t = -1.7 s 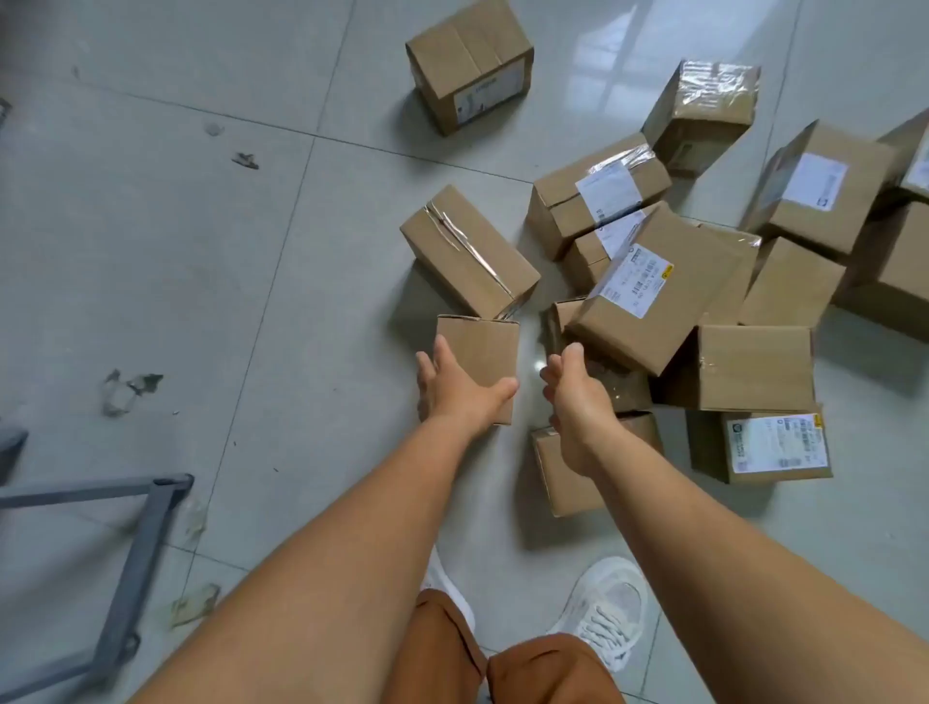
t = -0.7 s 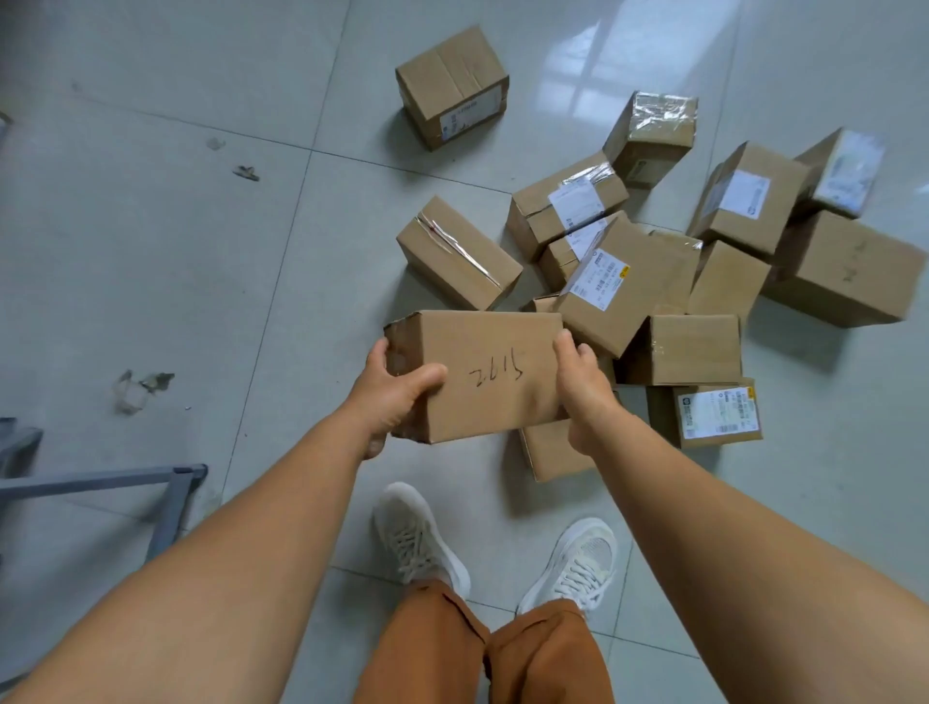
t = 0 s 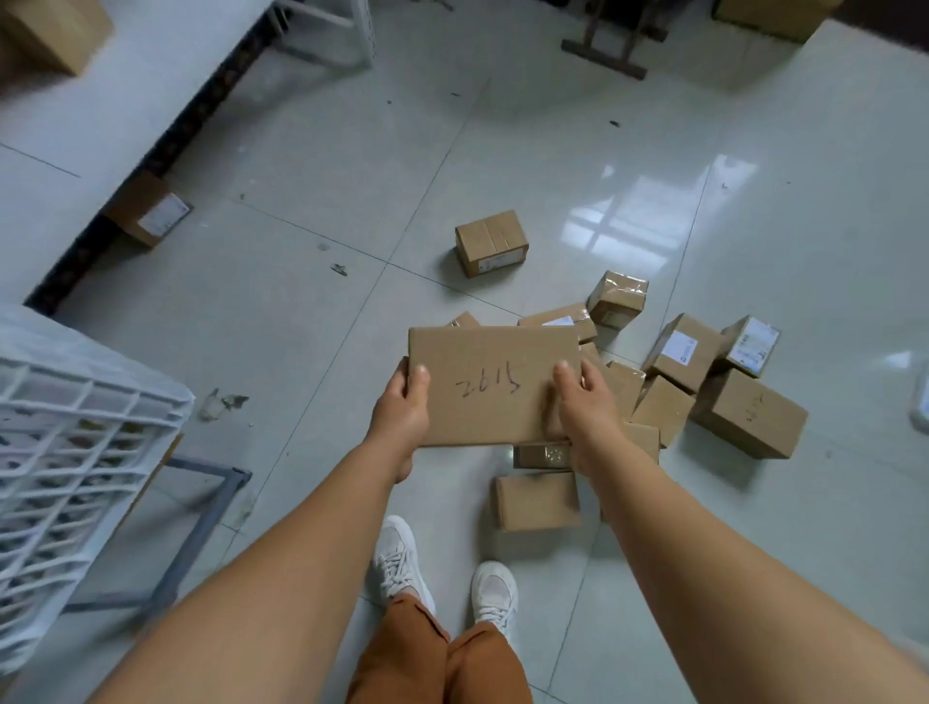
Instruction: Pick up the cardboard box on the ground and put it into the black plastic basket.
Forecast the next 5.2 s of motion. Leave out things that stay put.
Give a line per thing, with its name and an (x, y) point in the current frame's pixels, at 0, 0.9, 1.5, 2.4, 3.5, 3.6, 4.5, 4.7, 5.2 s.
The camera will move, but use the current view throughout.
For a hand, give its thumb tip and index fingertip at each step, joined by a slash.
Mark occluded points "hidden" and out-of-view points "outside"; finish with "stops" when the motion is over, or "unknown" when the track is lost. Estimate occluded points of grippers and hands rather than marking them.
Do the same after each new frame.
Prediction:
cardboard box marked 2615: (492, 385) (95, 355) outside outside outside outside outside stops
left hand: (421, 361)/(421, 352) outside unknown
right hand: (557, 361)/(554, 354) (4, 328)/(59, 245) unknown

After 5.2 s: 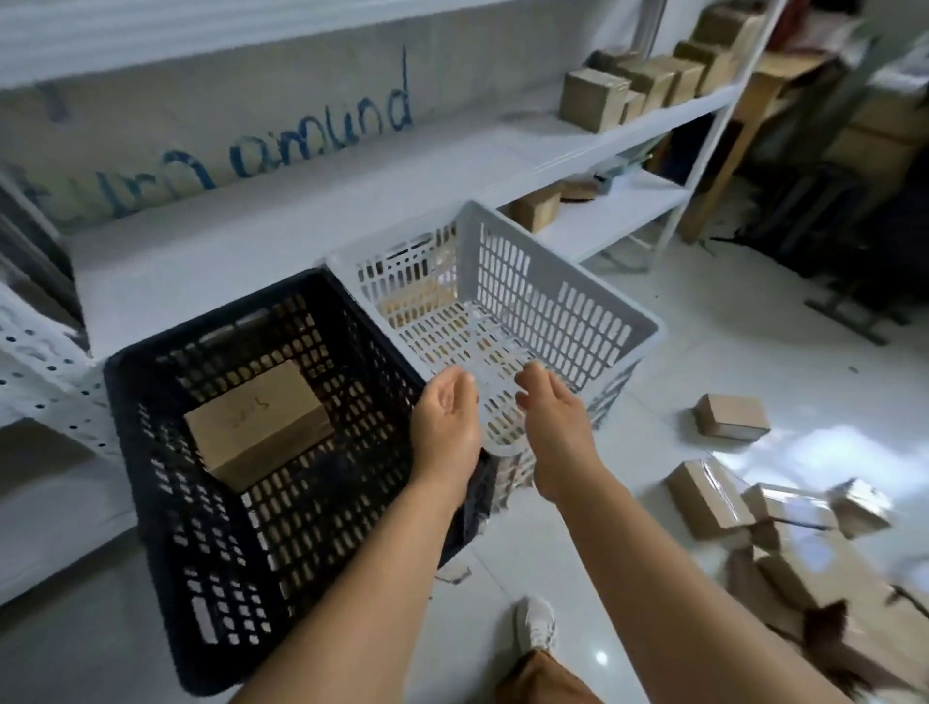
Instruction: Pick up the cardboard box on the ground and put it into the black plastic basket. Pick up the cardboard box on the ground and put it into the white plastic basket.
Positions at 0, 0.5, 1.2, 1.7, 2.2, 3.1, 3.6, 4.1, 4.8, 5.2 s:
narrow taped cardboard box with shipping label: (708, 496) (708, 496) (708, 496) (708, 496) (708, 496) (716, 498) (725, 489) (788, 438) (884, 363) (921, 363)
left hand: (469, 371)/(461, 363) (711, 413)/(691, 403) (895, 417)/(863, 414) (846, 373)/(832, 382) (792, 398)/(777, 402) (726, 464)/(714, 464) (732, 446)/(712, 445) (775, 393)/(757, 392) (882, 309)/(844, 308) (903, 296)/(865, 318)
right hand: (531, 364)/(517, 365) (789, 433)/(755, 433) outside outside/(895, 438) (862, 459)/(845, 458) (760, 513)/(751, 531) (779, 504)/(771, 520) (849, 449)/(835, 454) outside outside

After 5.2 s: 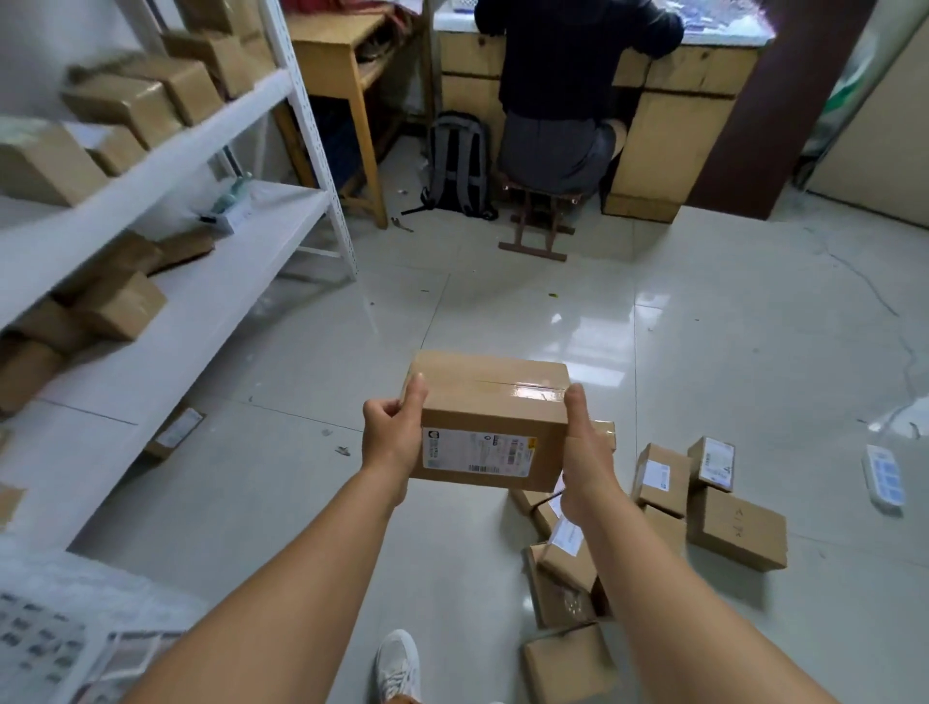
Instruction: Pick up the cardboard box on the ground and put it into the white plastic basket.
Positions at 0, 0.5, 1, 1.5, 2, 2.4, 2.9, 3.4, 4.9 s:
narrow taped cardboard box with shipping label: (488, 420) (424, 415) (274, 424) outside outside outside outside outside outside
left hand: (416, 374)/(407, 404) (348, 455)/(319, 432) (60, 554)/(15, 545) outside outside outside outside outside outside/(39, 677)
right hand: (570, 386)/(555, 416) (498, 393)/(503, 412) (325, 423)/(341, 436) outside outside outside outside outside (120, 691)/(152, 652)

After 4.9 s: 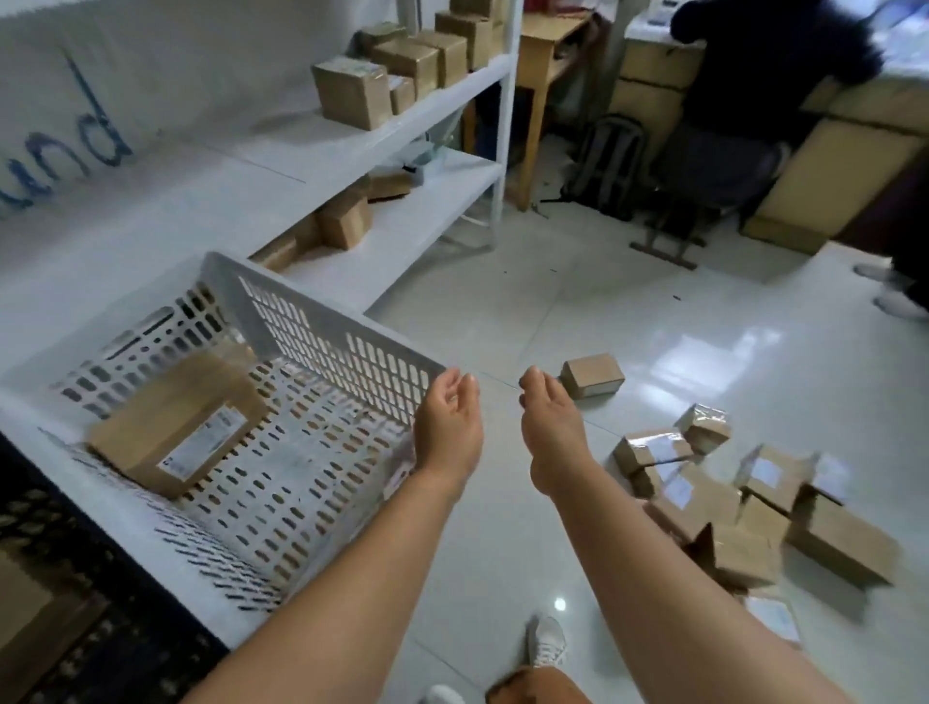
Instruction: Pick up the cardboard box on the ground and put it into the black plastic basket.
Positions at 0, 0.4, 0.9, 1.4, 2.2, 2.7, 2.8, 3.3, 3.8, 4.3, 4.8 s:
cardboard box marked 2614: (694, 502) (694, 502) (694, 502) (694, 502) (685, 501) (704, 466) (717, 457) (785, 436) (795, 400) (673, 346) (320, 379)
left hand: (467, 373)/(459, 367) (661, 424)/(637, 416) (741, 465)/(717, 462) (690, 466)/(679, 481) (655, 489)/(662, 500) (677, 453)/(668, 450) (689, 447)/(674, 440) (724, 391)/(715, 410) (731, 383)/(735, 375) (590, 337)/(602, 328) (189, 383)/(187, 362)
right hand: (532, 371)/(519, 374) (742, 443)/(712, 443) (851, 485)/(828, 483) (759, 465)/(755, 466) (692, 469)/(703, 465) (744, 454)/(748, 455) (757, 454)/(758, 450) (860, 411)/(823, 433) (856, 404)/(847, 400) (730, 329)/(717, 321) (425, 319)/(418, 306)

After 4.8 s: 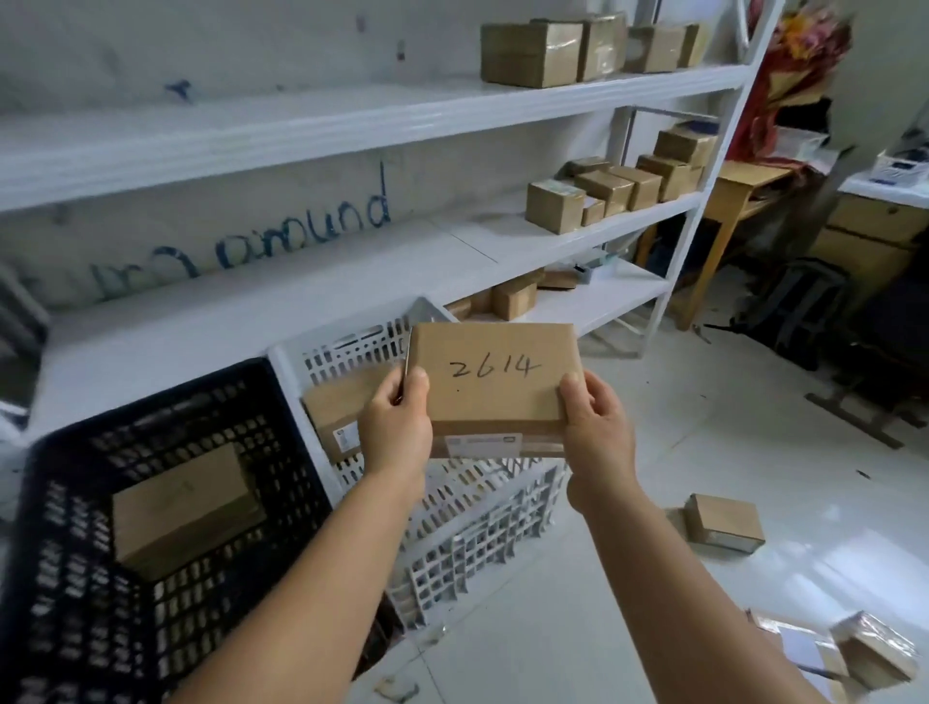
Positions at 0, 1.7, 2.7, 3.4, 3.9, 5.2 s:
cardboard box marked 2614: (493, 388) (209, 555) (173, 555) (186, 572) (186, 572) hidden
left hand: (418, 365)/(416, 354) (189, 583)/(156, 556) (179, 567)/(140, 542) (283, 456)/(280, 448) (506, 451)/(502, 442) outside
right hand: (574, 373)/(569, 365) (241, 547)/(276, 523) (225, 540)/(247, 527) (326, 436)/(335, 432) (552, 464)/(531, 469) outside

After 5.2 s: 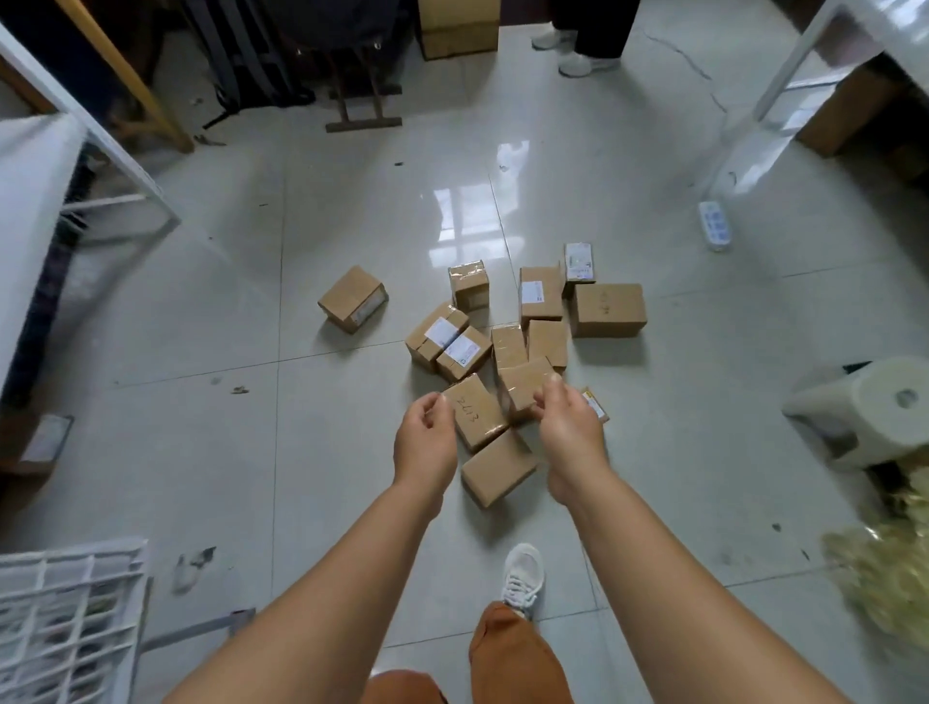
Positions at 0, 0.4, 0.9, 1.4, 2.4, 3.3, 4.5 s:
cardboard box with handwriting beside its shipping label: (525, 388) (525, 388) (525, 388) (525, 388) (488, 395) (473, 401) (370, 253)
left hand: (441, 394)/(438, 392) (493, 350)/(477, 350) (516, 338)/(507, 335) (528, 363)/(506, 366) (460, 373)/(439, 387) (420, 388)/(426, 399) (279, 277)/(281, 266)
right hand: (552, 375)/(534, 381) (577, 350)/(563, 359) (566, 337)/(557, 345) (562, 353)/(557, 364) (473, 378)/(469, 381) (494, 364)/(504, 367) (426, 211)/(429, 203)

